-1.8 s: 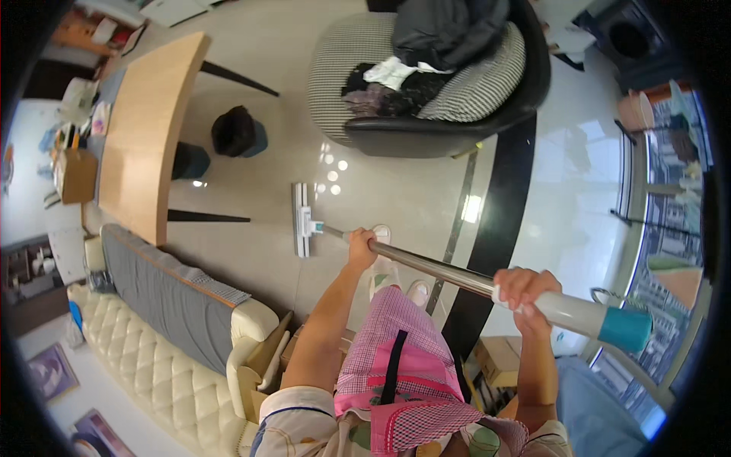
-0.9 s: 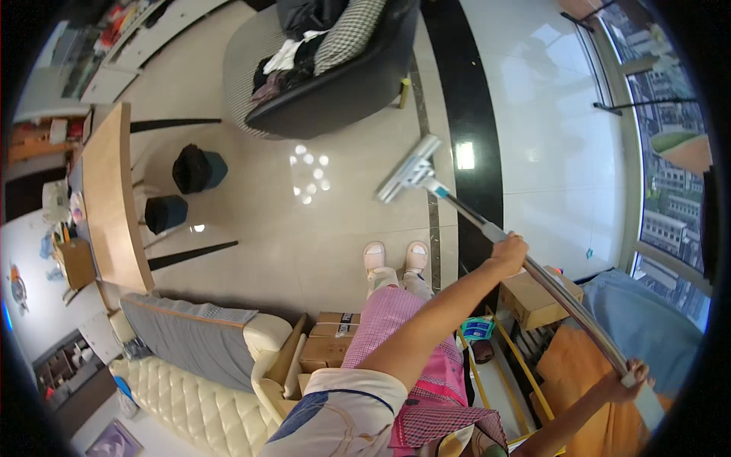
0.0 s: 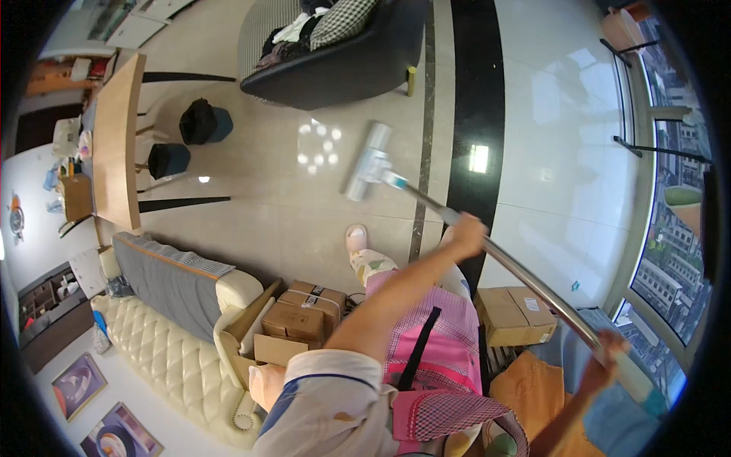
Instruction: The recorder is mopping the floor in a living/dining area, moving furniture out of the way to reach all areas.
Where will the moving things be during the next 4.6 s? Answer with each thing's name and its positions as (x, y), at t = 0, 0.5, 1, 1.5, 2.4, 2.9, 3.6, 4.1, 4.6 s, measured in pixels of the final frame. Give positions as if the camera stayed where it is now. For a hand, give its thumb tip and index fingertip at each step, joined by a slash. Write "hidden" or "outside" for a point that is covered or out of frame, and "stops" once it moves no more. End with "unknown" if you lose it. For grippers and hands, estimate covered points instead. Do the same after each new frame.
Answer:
sponge mop with steel handle: (455, 218) (469, 228) (359, 255) (525, 253) (336, 290) (491, 260) (508, 232) (404, 188) (384, 218)
left hand: (474, 238)/(474, 236) (495, 252)/(498, 248) (340, 244)/(340, 231) (543, 280)/(545, 279) (340, 274)/(339, 271) (522, 255)/(523, 253) (538, 256)/(539, 254) (397, 190)/(398, 189) (360, 213)/(362, 206)
right hand: (609, 359)/(615, 340) (638, 393)/(656, 351) (436, 327)/(439, 310) (645, 413)/(645, 405) (417, 347)/(418, 339) (659, 384)/(659, 376) (659, 363)/(659, 358) (553, 255)/(550, 254) (485, 256)/(491, 251)

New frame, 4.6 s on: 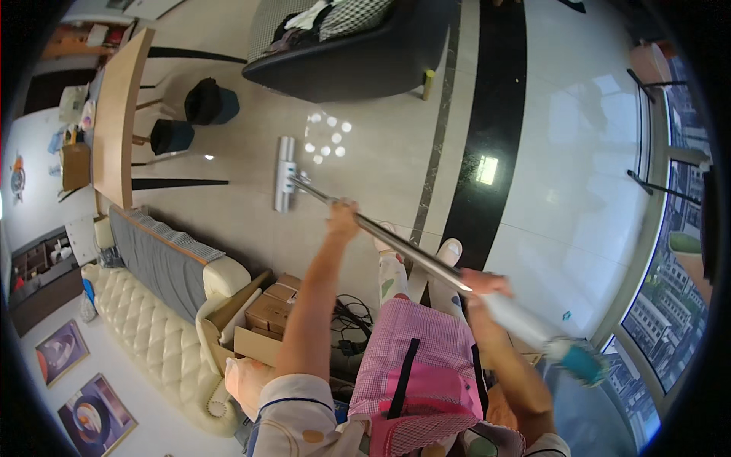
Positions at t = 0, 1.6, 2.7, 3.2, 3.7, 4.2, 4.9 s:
sponge mop with steel handle: (377, 231) (518, 233) (511, 300) (370, 356) (339, 326) (454, 340) (428, 371)
black armchair with houndstooth seat: (348, 48) (345, 40) (335, 123) stops
left hand: (354, 217)/(357, 210) (313, 106)/(330, 84) (529, 250)/(528, 248) (399, 298)/(393, 298) (347, 284)/(343, 284) (464, 295)/(457, 299) (433, 328)/(429, 327)

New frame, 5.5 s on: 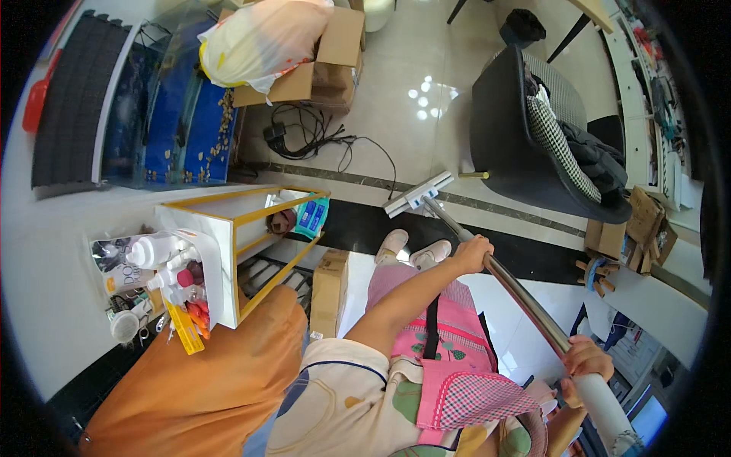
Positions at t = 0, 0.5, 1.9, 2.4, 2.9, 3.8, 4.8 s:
sponge mop with steel handle: (491, 263) (451, 283) (574, 330) (585, 328) (590, 316) (673, 256) (673, 80)
left hand: (486, 262)/(486, 257) (445, 270)/(445, 269) (549, 318)/(551, 317) (557, 314)/(560, 313) (557, 304)/(558, 304) (647, 249)/(648, 250) (655, 85)/(656, 83)
right hand: (564, 379)/(578, 372) (546, 396)/(557, 393) (614, 392)/(619, 389) (617, 395)/(620, 393) (621, 373)/(626, 372) unknown

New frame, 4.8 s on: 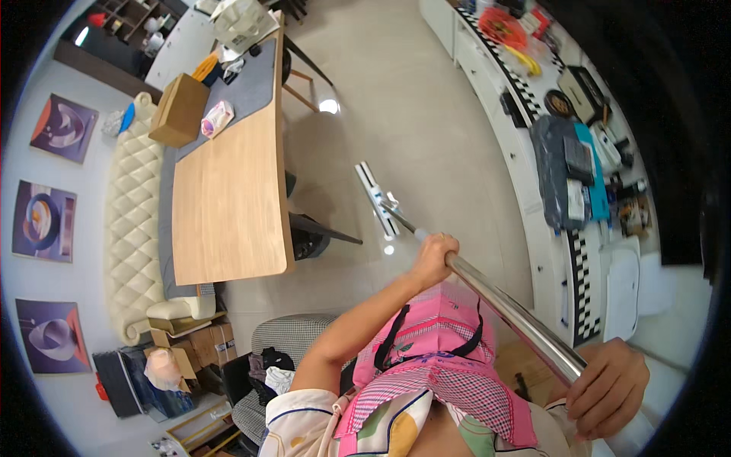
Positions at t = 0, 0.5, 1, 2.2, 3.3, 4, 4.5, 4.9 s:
sponge mop with steel handle: (457, 264) (406, 102) (373, 72) (292, 137) (275, 150) (225, 173) (244, 159) (254, 153)
left hand: (452, 259)/(452, 253) (406, 126)/(409, 121) (372, 86)/(374, 80) (288, 144)/(289, 143) (283, 200)/(274, 196) (275, 181)/(267, 186) (275, 184)/(266, 188) (273, 168)/(270, 170)
right hand: (594, 431)/(601, 425) (485, 71)/(486, 53) (435, 40)/(429, 33) (332, 129)/(336, 127) (319, 138)/(318, 136) (228, 172)/(226, 170) (259, 153)/(256, 151) (288, 143)/(281, 140)

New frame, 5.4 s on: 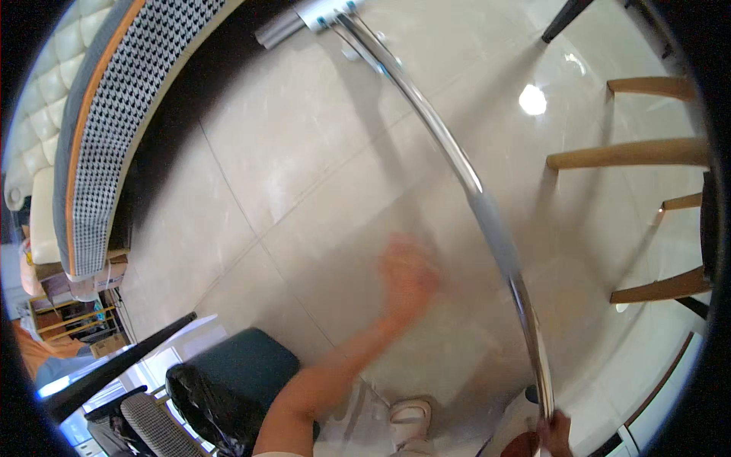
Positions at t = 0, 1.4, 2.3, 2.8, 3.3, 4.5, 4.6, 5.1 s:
sponge mop with steel handle: (489, 228) (547, 274) outside (533, 106) (534, 353) (225, 139) (221, 121) (225, 118)
left hand: (431, 283)/(425, 260) (330, 209)/(304, 194) (343, 216)/(314, 198) (362, 215)/(332, 191) (536, 417)/(543, 413) (290, 256)/(263, 255) (291, 257)/(264, 256) (287, 252)/(259, 254)
right hand: (542, 416)/(544, 418) (558, 442)/(559, 445) outside/(485, 11) (569, 307)/(574, 305) outside (271, 188)/(289, 191) (242, 148)/(261, 151) (234, 137)/(252, 132)

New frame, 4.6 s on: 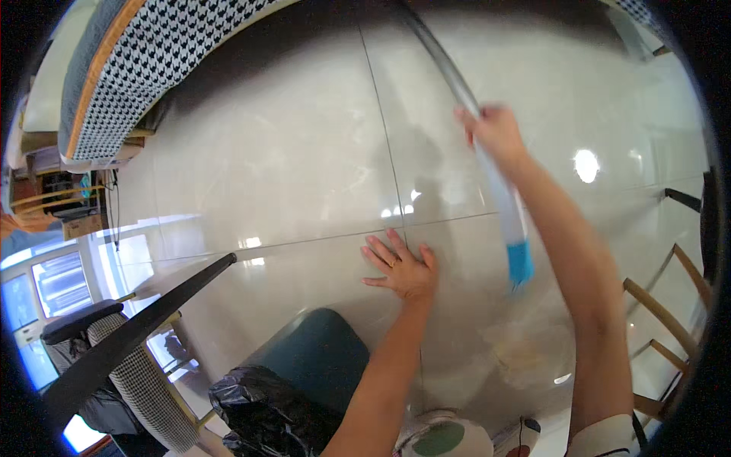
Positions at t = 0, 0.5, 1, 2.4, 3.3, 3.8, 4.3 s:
sponge mop with steel handle: (443, 63) (484, 80) (533, 256) (324, 18) (512, 280) (502, 307) (512, 320)
small white scrap: hidden hidden hidden (533, 247) (533, 247) (496, 391) hidden
left hand: (420, 248)/(388, 232) (419, 242)/(386, 228) (524, 292)/(546, 276) unknown
right hand: (457, 115)/(473, 133) (484, 110)/(499, 120) (545, 433)/(554, 428) (320, 39)/(349, 39) (573, 451)/(586, 435) outside/(564, 448) outside/(564, 456)

